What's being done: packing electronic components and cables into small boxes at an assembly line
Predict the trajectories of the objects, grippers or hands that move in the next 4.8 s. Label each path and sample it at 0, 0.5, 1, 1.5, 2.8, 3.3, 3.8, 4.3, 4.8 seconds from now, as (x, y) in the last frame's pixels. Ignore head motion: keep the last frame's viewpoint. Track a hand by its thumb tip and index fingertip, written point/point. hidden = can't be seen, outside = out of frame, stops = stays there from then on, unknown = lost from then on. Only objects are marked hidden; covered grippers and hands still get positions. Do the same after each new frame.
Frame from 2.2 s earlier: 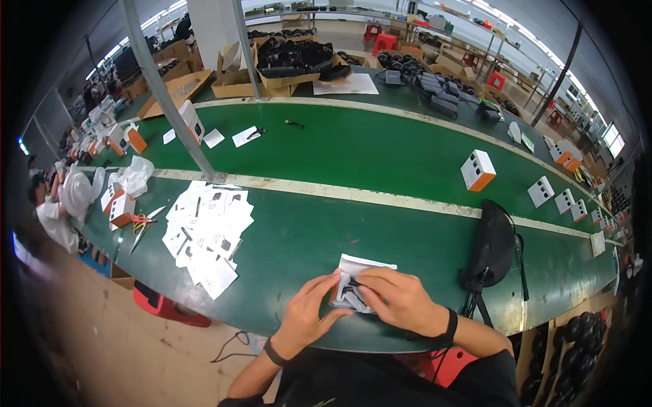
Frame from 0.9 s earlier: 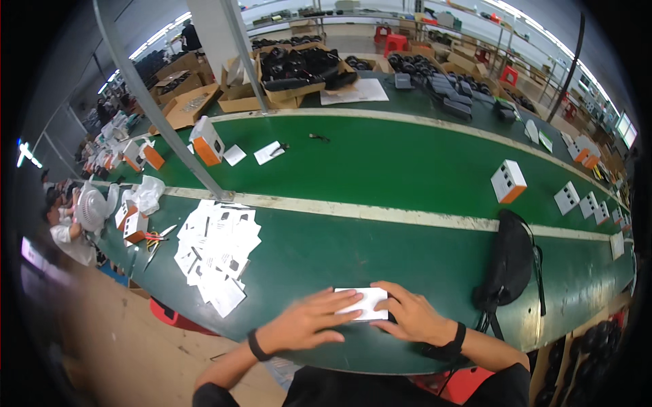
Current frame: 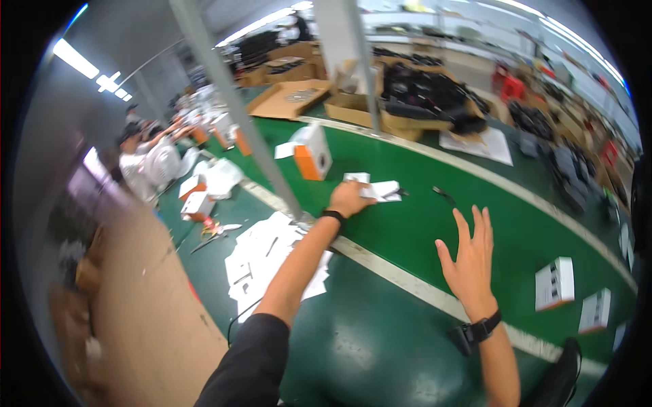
white and orange box: (312, 152) (312, 152) (312, 152) (312, 152) (312, 152) (381, 186) (321, 397) outside outside
coiled black cable: (395, 192) (395, 192) (395, 192) (395, 192) hidden (499, 258) outside outside outside
white paper leaflet: (384, 191) (404, 195) (396, 192) (393, 201) hidden hidden hidden hidden hidden
left hand: (386, 204)/(378, 190) (403, 208)/(391, 184) (395, 199)/(391, 185) (384, 212)/(365, 187) (385, 171)/(332, 139) (388, 200)/(349, 167) outside/(314, 374) outside/(366, 401) (371, 393)/(372, 367)
right hand: (454, 247)/(471, 214) (468, 233)/(464, 223) (469, 235)/(463, 228) (470, 235)/(466, 230) (454, 215)/(464, 210) (497, 257)/(506, 242) outside/(426, 388) outside (381, 406)/(385, 403)

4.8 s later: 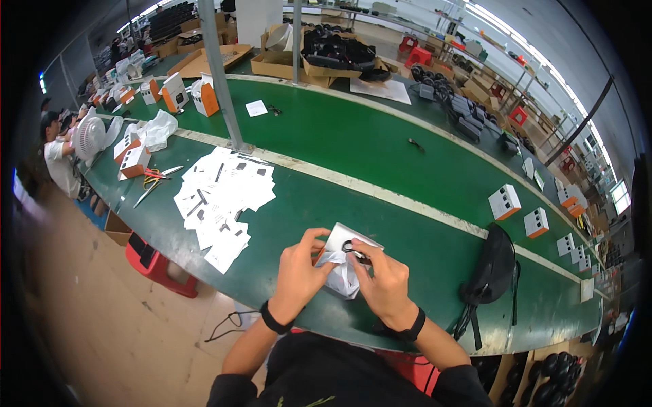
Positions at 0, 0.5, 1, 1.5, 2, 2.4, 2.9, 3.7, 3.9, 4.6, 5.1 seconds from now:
white and orange box: (346, 260) (347, 263) (348, 273) (344, 275) (344, 275) (339, 277) (465, 176) (511, 202) stops
white and orange box: (205, 97) (205, 97) (205, 97) (205, 97) (205, 97) (205, 97) (205, 97) (205, 97) (205, 97) (269, 104) (326, 237)
coiled black cable: (354, 251) (337, 268) (347, 273) hidden hidden hidden hidden hidden hidden hidden hidden
coiled black cable: (416, 144) (416, 144) (416, 144) (416, 144) (416, 144) (416, 144) (416, 144) (443, 133) hidden hidden hidden
coiled black cable: (274, 110) (274, 110) (274, 110) (274, 110) (274, 110) (274, 110) (274, 110) (274, 110) (274, 110) (366, 122) (411, 174)
white paper leaflet: (256, 108) (256, 108) (256, 108) (256, 108) (256, 108) (256, 108) (256, 108) (305, 121) (258, 151) hidden hidden
left hand: (340, 262)/(332, 232) (329, 288)/(324, 269) (332, 284)/(331, 274) (332, 305)/(338, 270) (333, 294)/(337, 274) (325, 307)/(338, 285) (315, 153)/(309, 134) (295, 151)/(288, 141) (260, 181)/(248, 156) (279, 115)/(254, 96) (342, 272)/(300, 234)
right hand: (356, 260)/(358, 246) (350, 280)/(349, 258) (362, 296)/(370, 272) (356, 309)/(357, 293) (360, 298)/(359, 282) (357, 305)/(354, 284) (472, 193)/(484, 183) (449, 166)/(446, 157) (422, 153)/(420, 147) (360, 143)/(361, 142) (393, 204)/(394, 174)

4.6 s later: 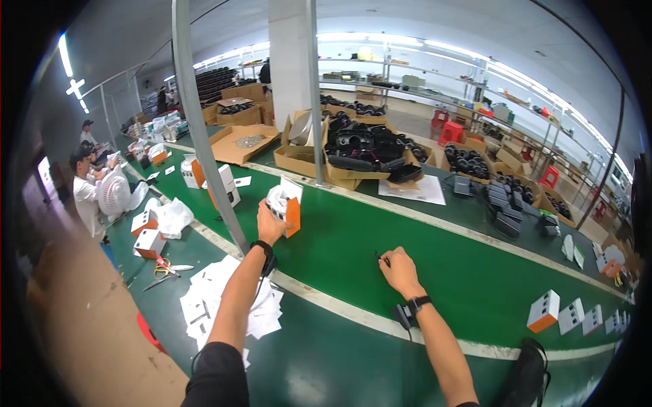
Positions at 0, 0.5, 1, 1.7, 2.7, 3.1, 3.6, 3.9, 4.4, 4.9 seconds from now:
white and orange box: (286, 209) (319, 393) outside outside (339, 392) (486, 279) (522, 298) stops
white and orange box: (224, 187) (224, 187) (224, 187) (224, 187) (224, 187) (224, 187) (224, 187) (274, 201) (293, 221) outside
coiled black cable: (383, 259) outside outside hidden hidden hidden hidden hidden hidden hidden
coiled black cable: hidden hidden (200, 256) (200, 256) (200, 256) (276, 281) (364, 298) (445, 284) (455, 267) (408, 406)
left hand: (297, 223)/(270, 198) outside/(296, 379) (306, 406)/(284, 387) outside/(299, 403) (314, 382)/(328, 362) (255, 228)/(254, 223) (355, 291)/(361, 259) (300, 219)/(265, 199) (289, 240)/(274, 222) outside/(310, 396)
right hand: (383, 261)/(385, 259) (393, 384)/(400, 352) (324, 406)/(327, 401) outside (356, 392)/(355, 366) (483, 284)/(505, 268) (359, 293)/(362, 285) (432, 275)/(428, 270) (454, 277)/(458, 258) (447, 363)/(459, 346)

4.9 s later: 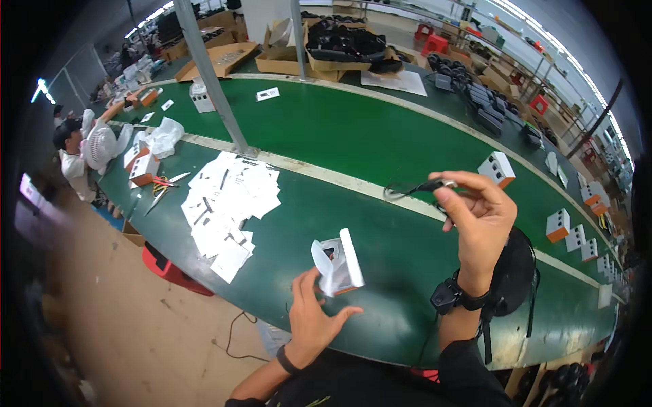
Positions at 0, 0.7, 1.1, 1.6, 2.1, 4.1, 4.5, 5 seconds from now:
white and orange box: (338, 264) (355, 268) (373, 267) (375, 271) (377, 283) (519, 217) stops
white and orange box: (203, 97) (203, 97) (203, 97) (203, 97) (203, 97) (203, 97) (227, 97) (306, 118)
coiled black cable: (418, 189) (362, 264) (371, 264) (373, 271) hidden hidden hidden hidden
coiled black cable: hidden hidden hidden hidden hidden (511, 175) (507, 196) (492, 180)
left hand: (359, 305)/(318, 267) (360, 303)/(367, 287) (355, 281)/(353, 250) (360, 279)/(368, 265) (358, 302)/(370, 280) (271, 167)/(252, 142) (263, 99)/(218, 98) (322, 136)/(291, 103)
right hand: (444, 191)/(452, 175) (383, 284)/(384, 278) (394, 276)/(397, 269) (378, 317)/(384, 300) (390, 312)/(398, 302) (523, 161)/(524, 158) (520, 178)/(526, 166) (506, 165)/(506, 156)

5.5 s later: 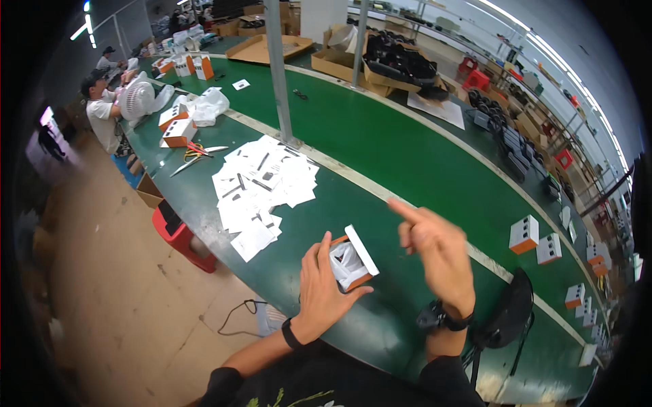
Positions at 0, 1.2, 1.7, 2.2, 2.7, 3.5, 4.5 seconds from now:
white and orange box: (349, 260) (349, 263) (351, 275) (354, 278) (356, 279) (357, 281) (494, 202)
left hand: (368, 289)/(329, 236) (338, 283)/(336, 265) (344, 279)/(351, 259) (344, 296)/(356, 277) (347, 292)/(359, 278) (337, 295)/(356, 279) (341, 121)/(344, 114)
right hand: (414, 232)/(398, 206) (354, 284)/(355, 262) (360, 306)/(359, 289) (365, 302)/(370, 282) (373, 295)/(369, 284) (361, 306)/(362, 286) (477, 213)/(508, 216)

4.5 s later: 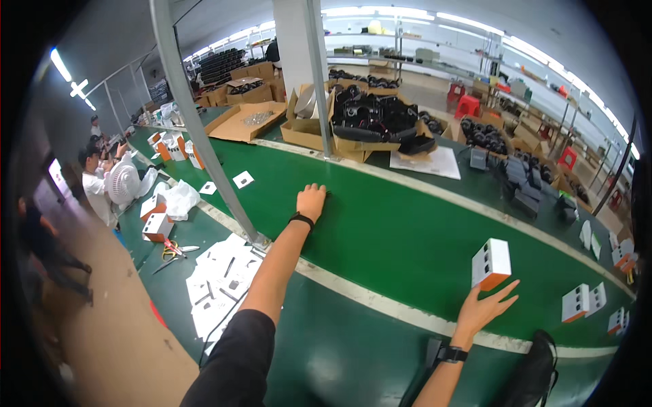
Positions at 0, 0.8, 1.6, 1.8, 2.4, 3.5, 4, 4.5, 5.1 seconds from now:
left hand: (322, 200)/(325, 192) (367, 285)/(354, 251) unknown
right hand: (483, 286)/(521, 281) (559, 400)/(586, 360) unknown

